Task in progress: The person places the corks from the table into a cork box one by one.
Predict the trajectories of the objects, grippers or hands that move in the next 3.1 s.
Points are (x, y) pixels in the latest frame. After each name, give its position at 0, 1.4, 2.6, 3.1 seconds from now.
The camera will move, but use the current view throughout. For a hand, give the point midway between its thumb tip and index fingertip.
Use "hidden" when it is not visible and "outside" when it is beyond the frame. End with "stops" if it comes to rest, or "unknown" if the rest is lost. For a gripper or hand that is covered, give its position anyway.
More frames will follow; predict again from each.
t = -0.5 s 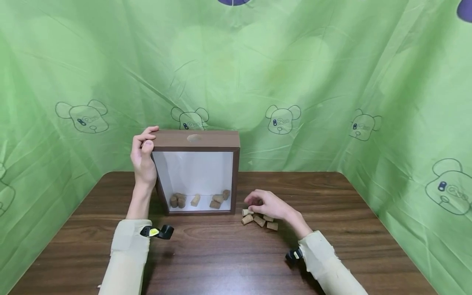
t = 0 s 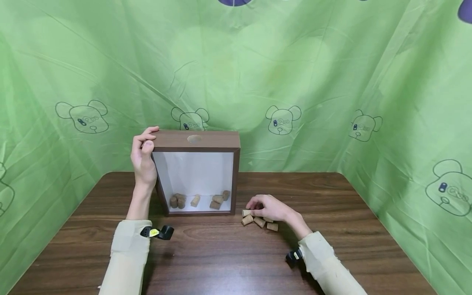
tan cork: (247, 212) (249, 196) (255, 156) (245, 143)
right hand: (248, 213) (251, 197) (260, 158) (252, 145)

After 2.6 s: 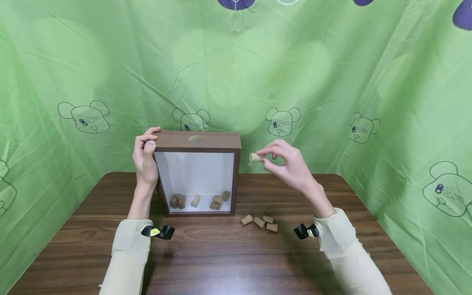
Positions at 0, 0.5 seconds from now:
tan cork: (255, 157) (246, 143)
right hand: (261, 159) (253, 145)

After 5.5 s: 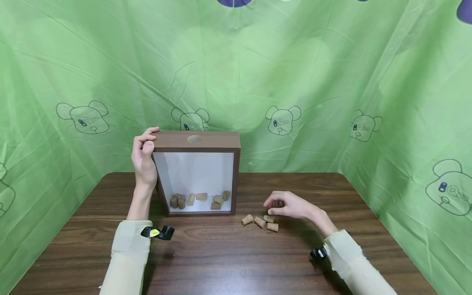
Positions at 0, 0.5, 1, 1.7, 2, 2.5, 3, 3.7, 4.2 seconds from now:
tan cork: (268, 218) (268, 218) (269, 217) (267, 207) (265, 202) (262, 194) (253, 181) (245, 159) (232, 143)
right hand: (266, 211) (267, 219) (267, 217) (266, 208) (265, 204) (262, 194) (254, 182) (248, 159) (236, 145)

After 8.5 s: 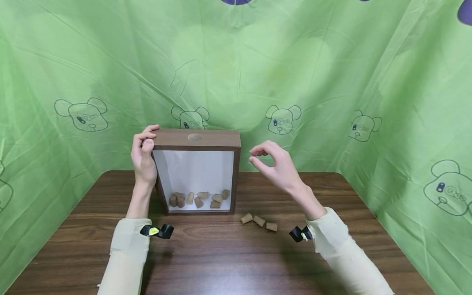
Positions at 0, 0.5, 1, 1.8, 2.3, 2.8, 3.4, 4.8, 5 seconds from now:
tan cork: (271, 226) (271, 226) (271, 226) (271, 226) (271, 227) (272, 226) (270, 221) (262, 178) (261, 171)

